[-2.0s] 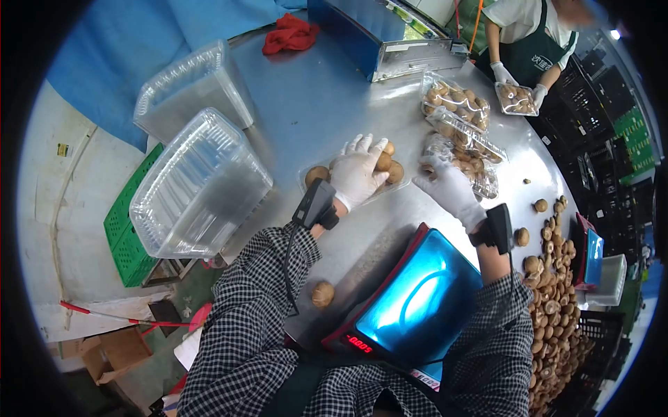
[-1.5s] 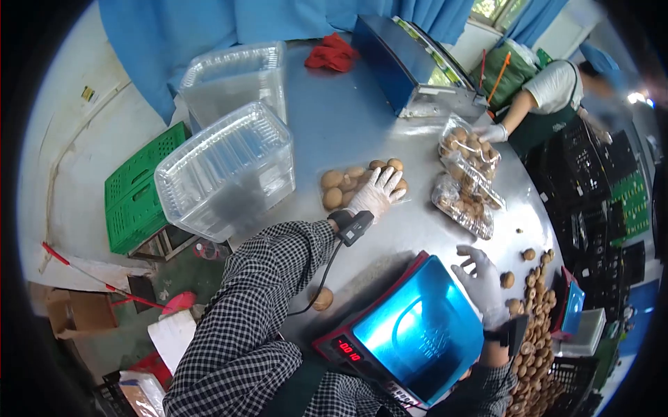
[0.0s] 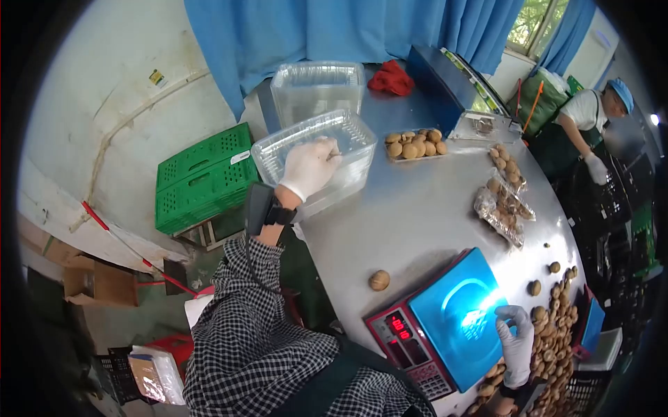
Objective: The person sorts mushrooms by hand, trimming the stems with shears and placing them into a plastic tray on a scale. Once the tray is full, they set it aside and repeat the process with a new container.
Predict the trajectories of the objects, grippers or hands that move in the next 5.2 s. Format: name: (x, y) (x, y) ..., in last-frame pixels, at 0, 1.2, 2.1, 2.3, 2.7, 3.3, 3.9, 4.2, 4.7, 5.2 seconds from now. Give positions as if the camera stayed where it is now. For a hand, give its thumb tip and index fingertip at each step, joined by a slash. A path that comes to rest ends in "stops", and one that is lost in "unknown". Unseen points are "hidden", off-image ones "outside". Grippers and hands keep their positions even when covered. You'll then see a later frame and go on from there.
clear plastic tray: (313, 148) (474, 302) (478, 312) stops
pair of brown mushrooms: hidden hidden hidden hidden (535, 363) (520, 396) outside stops
left hand: (339, 158)/(333, 156) (478, 328)/(479, 325) (526, 347)/(533, 337) (517, 329)/(519, 324) (541, 358)/(535, 360) (526, 384)/(521, 385) (514, 360)/(519, 348) (520, 355)/(521, 347) (520, 341)/(517, 339) (511, 364)/(526, 346)
right hand: (493, 324)/(499, 313) (479, 401)/(483, 394) (513, 372)/(525, 364) (530, 390)/(537, 382) (531, 399)/(530, 392) (516, 408)/(537, 390) outside/(497, 408) outside/(497, 409) unknown

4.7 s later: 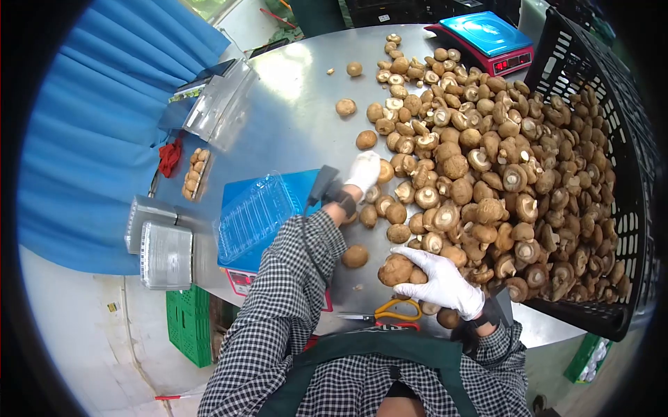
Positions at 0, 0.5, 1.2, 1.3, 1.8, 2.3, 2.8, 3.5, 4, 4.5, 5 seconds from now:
pair of brown mushrooms: (405, 268) (403, 268) (394, 271) (388, 275) (339, 269) (286, 230) (260, 217) (274, 211) stops
round brown mushroom: hidden hidden (381, 156) (354, 165) (269, 189) (275, 189) stops
oval brown mushroom: hidden hidden hidden hidden hidden (271, 199) (268, 199) (265, 203) (253, 203) stops
small brown mushroom: hidden hidden hidden hidden hidden hidden hidden (257, 217) (257, 217) (253, 225) (250, 231)
two brown mushrooms: hidden hidden hidden hidden hidden hidden hidden hidden hidden (392, 157) (358, 179)
left hand: (377, 158)/(380, 157) (404, 179)/(396, 149) (382, 171)/(366, 154) (354, 179)/(342, 161) (274, 200)/(263, 183) (268, 205)/(255, 184) (260, 215)/(248, 198) (266, 219)/(247, 196) (256, 216)/(241, 198) (344, 220)/(345, 211) (349, 224)/(351, 218)

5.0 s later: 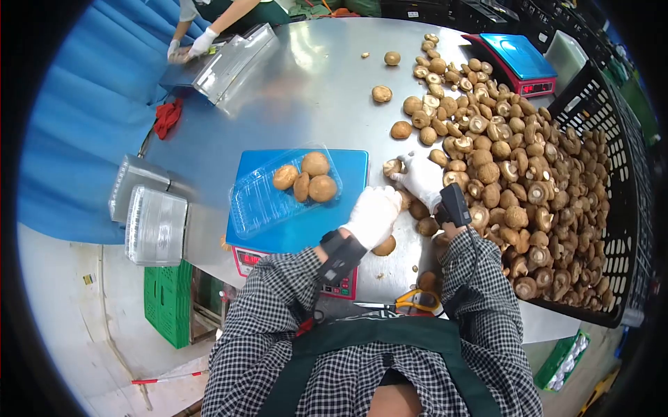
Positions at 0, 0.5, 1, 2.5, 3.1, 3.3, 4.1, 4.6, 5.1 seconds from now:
small brown mushroom: (333, 207) (328, 213) (287, 237) (253, 177) (258, 171) (262, 171) (267, 175) stops
two brown mushrooms: (395, 168) (377, 192) (332, 222) (284, 182) (267, 198) (265, 195) (277, 196) stops
small stemmed mushroom: hidden hidden hidden hidden hidden hidden (438, 160) (451, 180) (418, 185)
left hand: (387, 212)/(388, 205) (355, 219)/(346, 175) (313, 237)/(317, 208) (257, 187)/(246, 168) (254, 183)/(252, 164) (257, 182)/(255, 167) (392, 219)/(400, 198) (445, 205)/(427, 194) (417, 188)/(429, 188)
right hand: (392, 174)/(400, 163) (390, 186)/(379, 186) (327, 248)/(318, 205) (274, 183)/(264, 156) (262, 211)/(258, 185) (266, 206)/(263, 177) (441, 168)/(441, 151) (472, 191)/(473, 177) (441, 214)/(442, 190)

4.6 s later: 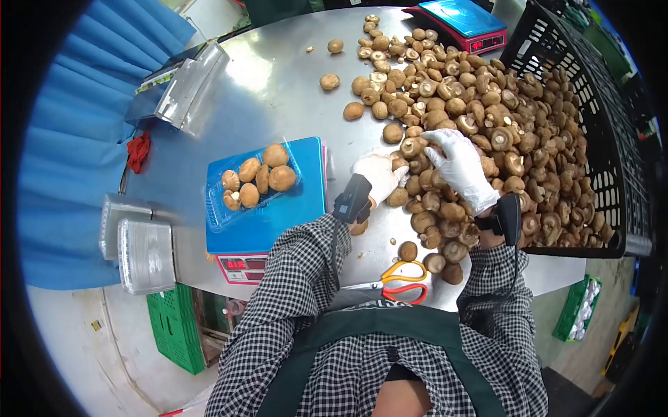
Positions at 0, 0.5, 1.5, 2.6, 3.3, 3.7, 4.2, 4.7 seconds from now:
small stemmed mushroom: (411, 147) (378, 159) (341, 199) (382, 182) (365, 254) stops
brown mushroom: hidden hidden (406, 148) (380, 162) (274, 204) (255, 223) (204, 210) (219, 215)
round brown mushroom: (358, 225) (358, 225) (358, 225) (358, 225) (358, 225) (358, 225) (361, 219) (238, 171)
left hand: (407, 171)/(388, 165) (366, 157)/(382, 156) (318, 224)/(315, 187) (375, 207)/(356, 167) (286, 216)/(274, 182) (269, 223)/(255, 205) (216, 212)/(198, 196) (228, 216)/(208, 202)
right hand: (428, 150)/(426, 136) (394, 177)/(392, 154) (405, 164)/(402, 146) (390, 150)/(377, 155) (385, 138)/(385, 122) (353, 210)/(362, 192) (354, 231)/(358, 212) (229, 177)/(239, 157)

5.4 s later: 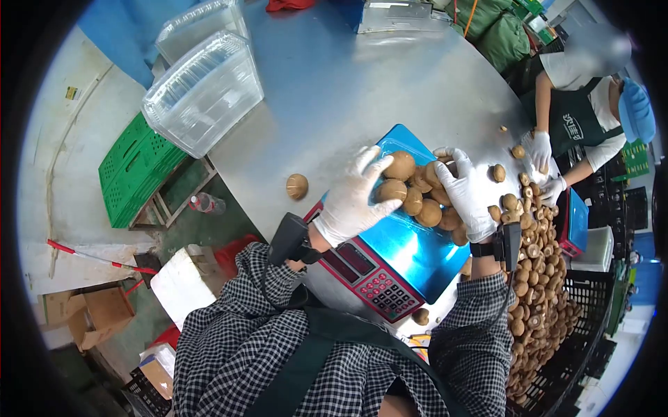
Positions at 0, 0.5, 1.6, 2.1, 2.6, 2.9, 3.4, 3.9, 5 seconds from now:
round brown mushroom: (438, 174) (411, 175) (406, 173) stops
left hand: (396, 202)/(389, 156) (387, 199)/(386, 161) (356, 172)/(351, 161) (353, 169)/(351, 157) (409, 214)/(415, 199) (476, 298)/(484, 288) (484, 282)/(488, 270) (491, 292)/(497, 280) (518, 297)/(522, 292)
right hand: (437, 167)/(439, 155) (414, 174)/(413, 158) (463, 193)/(464, 175) (490, 235)/(491, 223) (491, 275)/(496, 267) (507, 302)/(511, 293) (496, 337)/(498, 330) (505, 327)/(508, 320) (509, 326)/(531, 310)

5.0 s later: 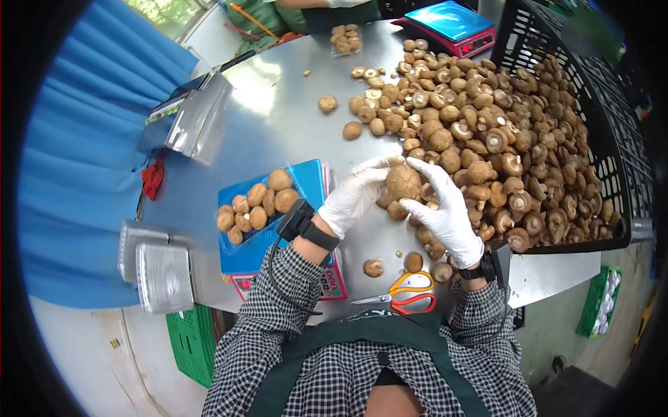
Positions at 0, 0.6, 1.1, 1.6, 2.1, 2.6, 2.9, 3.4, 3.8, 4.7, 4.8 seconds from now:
large cracked-cap mushroom: (403, 182) (320, 219) (252, 202) (278, 173) (286, 180) (289, 174) (264, 195) (241, 203) (239, 189) (227, 207) (226, 212)
smooth tan mushroom: hidden (257, 235) (223, 221) (239, 181) (266, 180) (255, 179) (210, 207) (217, 230) (221, 230) (222, 215) (223, 226)
left hand: (382, 171)/(399, 158) (260, 245)/(263, 229) (227, 232)/(215, 211) (240, 193)/(233, 172) (263, 190)/(266, 168) (253, 190)/(256, 169) (211, 219)/(210, 195) (223, 241)/(210, 221) (227, 240)/(212, 221) (223, 216)/(222, 202) (220, 212)/(222, 200)
right hand: (404, 206)/(413, 161) (326, 241)/(319, 200) (253, 216)/(251, 184) (273, 190)/(285, 161) (285, 193)/(294, 167) (287, 187)/(296, 162) (265, 213)/(267, 179) (243, 220)/(243, 188) (239, 206)/(243, 177) (233, 221)/(228, 191) (232, 226)/(227, 198)

